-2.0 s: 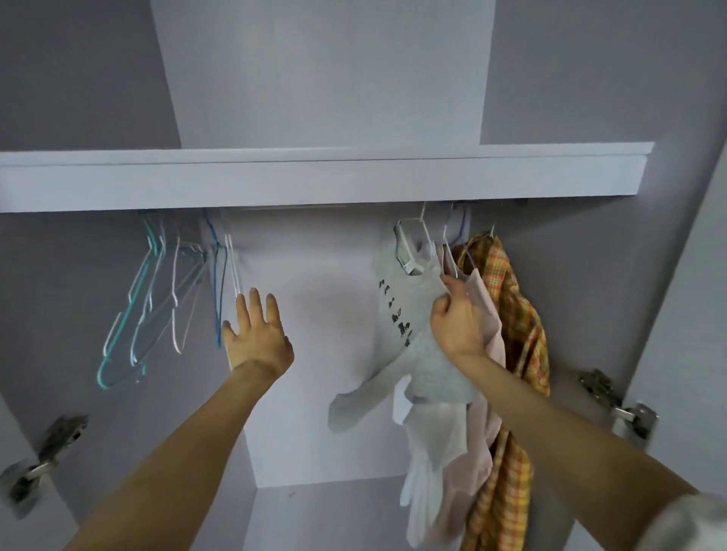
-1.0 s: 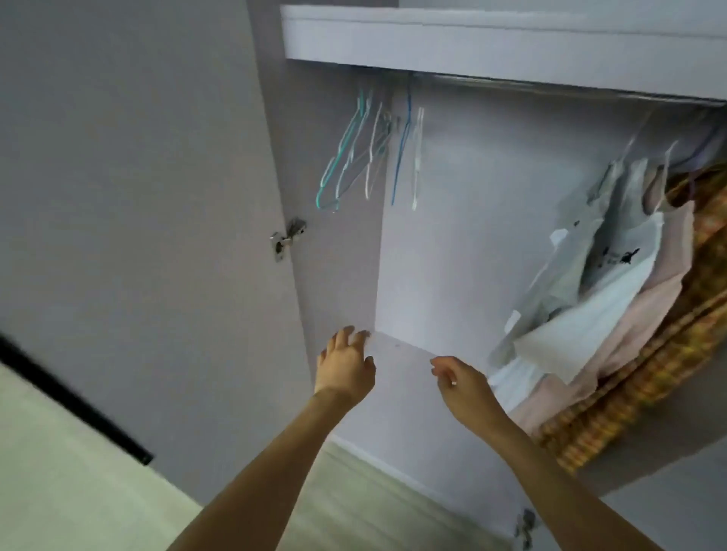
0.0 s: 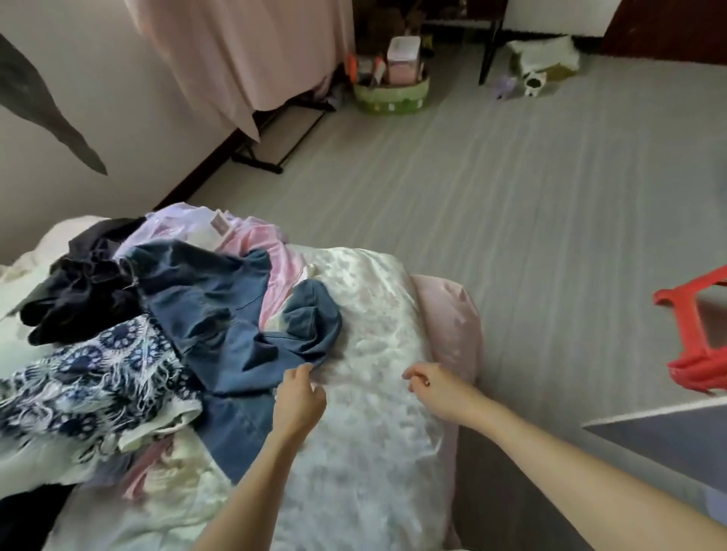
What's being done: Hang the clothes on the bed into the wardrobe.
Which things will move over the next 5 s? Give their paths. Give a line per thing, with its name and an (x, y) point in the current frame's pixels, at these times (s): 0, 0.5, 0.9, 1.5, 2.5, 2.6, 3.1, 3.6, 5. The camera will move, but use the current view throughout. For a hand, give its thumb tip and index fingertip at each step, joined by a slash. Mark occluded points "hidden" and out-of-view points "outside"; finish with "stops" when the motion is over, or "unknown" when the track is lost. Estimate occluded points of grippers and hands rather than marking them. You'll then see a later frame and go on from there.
frayed denim jacket: (222, 318) (222, 318) (222, 311) (333, 350) outside outside hidden hidden outside
left hand: (315, 386)/(309, 366) (251, 360)/(255, 334) (263, 346)/(276, 336) (263, 334)/(272, 352) outside outside unknown
right hand: (414, 372)/(400, 374) (327, 347)/(321, 350) (299, 309)/(303, 320) (402, 323)/(381, 315) outside unknown

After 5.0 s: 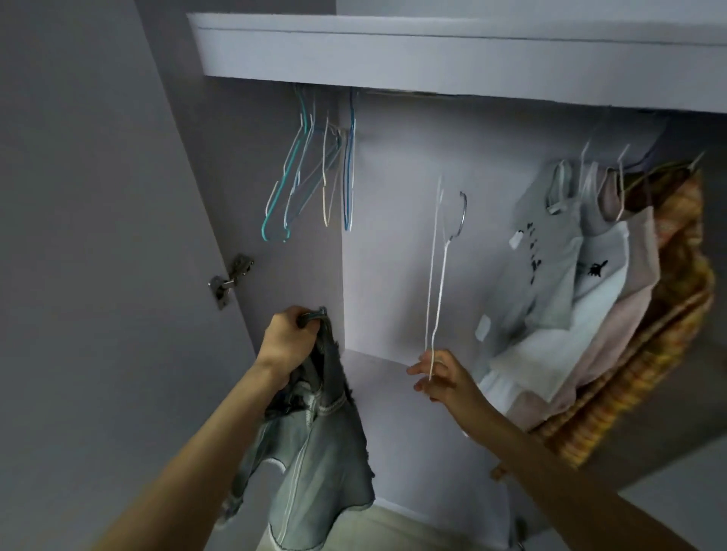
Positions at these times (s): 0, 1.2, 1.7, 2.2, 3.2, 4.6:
frayed denim jacket: (312, 437) (278, 505) (259, 484) (283, 491) (349, 424) (253, 514)
white wire hanger: (441, 284) (447, 421) (397, 400) (386, 397) (457, 313) (306, 434)
left hand: (312, 319)/(317, 318) (280, 351)/(282, 361) (246, 344)/(259, 332) (279, 349)/(299, 331) (398, 288)/(363, 292) (264, 382)/(235, 390)
right hand: (418, 384)/(417, 362) (462, 356)/(460, 389) (395, 344)/(400, 361) (398, 335)/(387, 365) (448, 257)/(440, 262) (268, 422)/(263, 394)

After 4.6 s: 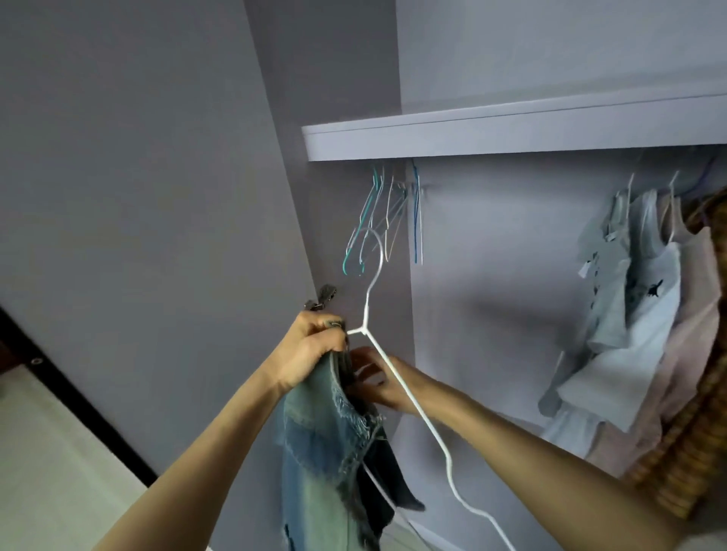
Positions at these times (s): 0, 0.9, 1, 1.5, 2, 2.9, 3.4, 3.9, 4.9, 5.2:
frayed denim jacket: (335, 443) (402, 426) (409, 423) (424, 437) (416, 431) (422, 422) (404, 396) (430, 428) (450, 414) (452, 435)
white wire hanger: (369, 375) (419, 352) (428, 348) (419, 349) (411, 350) (411, 342) (405, 329) (409, 345) (444, 334) (436, 358)
left hand: (344, 348)/(326, 351) (386, 339)/(378, 328) (392, 329)/(384, 318) (377, 329)/(370, 324) (378, 326)/(367, 321) (369, 334)/(371, 327) (377, 323)/(355, 331) (345, 329)/(318, 343) (421, 328)/(419, 299) (427, 333)/(437, 331)
right hand: (345, 391)/(342, 371) (541, 339)/(521, 322) (558, 341)/(537, 327) (553, 324)/(543, 318) (555, 341)/(547, 335) (525, 298)/(505, 286) (489, 337)/(487, 315) (491, 338)/(507, 349) (530, 327)/(545, 346) (515, 347)/(544, 365)

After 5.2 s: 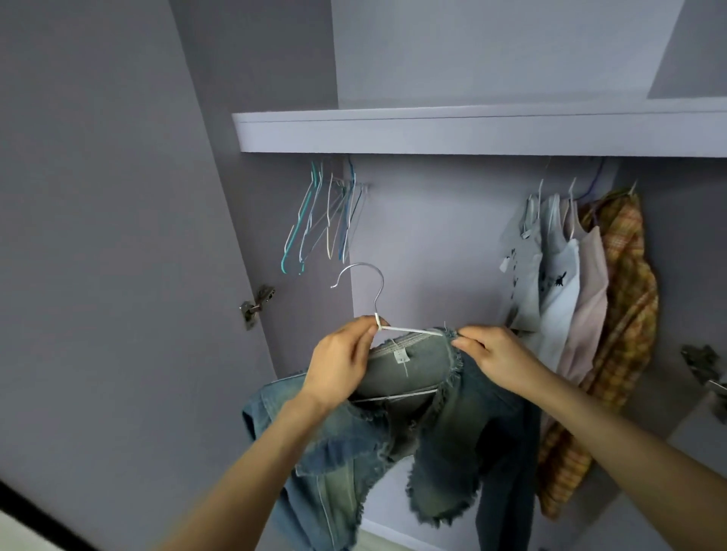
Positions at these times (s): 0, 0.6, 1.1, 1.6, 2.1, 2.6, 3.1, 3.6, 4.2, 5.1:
frayed denim jacket: (398, 426) (392, 436) (391, 435) (368, 413) (403, 391) (462, 322) (485, 290) (488, 297) (460, 469) (460, 469)
white wire hanger: (383, 352) (395, 361) (399, 353) (360, 319) (405, 307) (483, 230) (505, 206) (511, 208) stops
left hand: (372, 328)/(381, 326) (388, 336)/(393, 339) (349, 350)/(349, 342) (327, 303)/(333, 310) (374, 307)/(370, 280) (420, 215)/(431, 155) (447, 187)/(448, 129) (423, 235)/(425, 185) (269, 477)/(266, 455) unknown
right hand: (452, 337)/(477, 352) (435, 353)/(457, 367) (449, 340)/(470, 356) (484, 345)/(488, 348) (512, 349)/(520, 364) (525, 273)/(524, 282) (520, 234)/(524, 239) (518, 295)/(529, 272) (347, 455)/(335, 469) unknown

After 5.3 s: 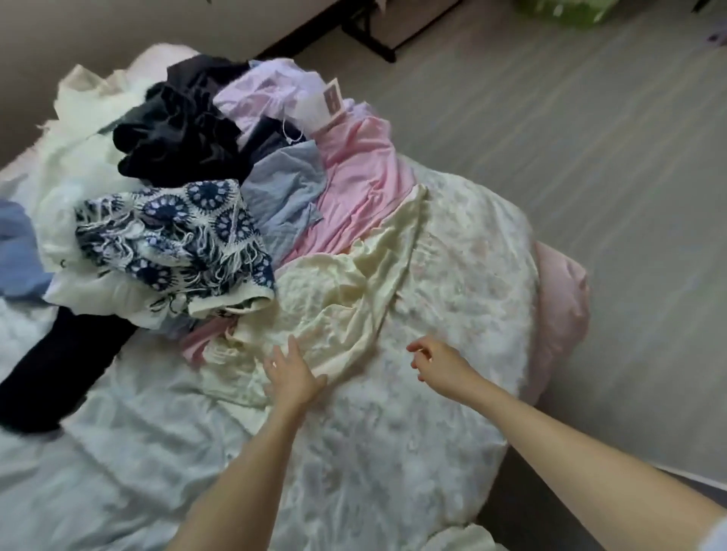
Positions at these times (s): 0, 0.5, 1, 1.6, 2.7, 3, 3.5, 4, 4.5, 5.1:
cream blouse with bear decorations: (318, 307) (320, 306) (532, 291) outside hidden hidden hidden hidden hidden hidden
left hand: (324, 372)/(287, 334) (328, 331)/(327, 340) (603, 339)/(583, 262) outside unknown
right hand: (417, 348)/(405, 346) (369, 375)/(374, 310) (634, 331)/(612, 301) unknown

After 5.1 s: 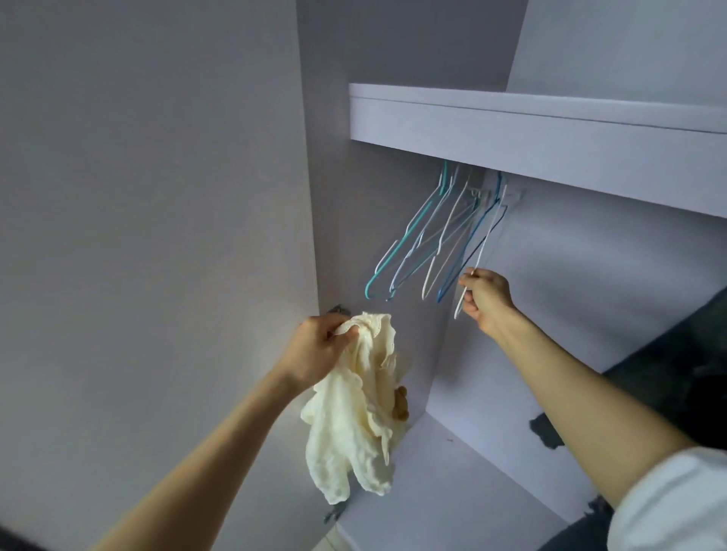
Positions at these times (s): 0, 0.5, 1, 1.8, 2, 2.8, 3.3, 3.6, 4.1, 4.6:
cream blouse with bear decorations: (358, 403) (334, 499) outside outside outside outside outside outside outside outside
white wire hanger: (483, 250) (530, 356) outside (396, 459) (386, 460) (414, 490) (383, 497) (387, 497) (358, 518) (347, 508)
left hand: (354, 325)/(351, 341) (343, 373)/(344, 388) (307, 444)/(326, 441) (293, 454)/(297, 459) (230, 432)/(249, 439) (147, 465)/(184, 450) (208, 482)/(214, 443) (214, 513)/(232, 494) (229, 508)/(239, 536) (206, 519)/(221, 527)
right hand: (464, 285)/(463, 276) (459, 428)/(465, 399) (494, 512)/outside (462, 428)/(463, 476) (458, 427)/(448, 466) (432, 404)/(435, 430) (382, 411)/(394, 442) (391, 407)/(397, 440) (408, 456)/(432, 424) (470, 434)/(472, 421)

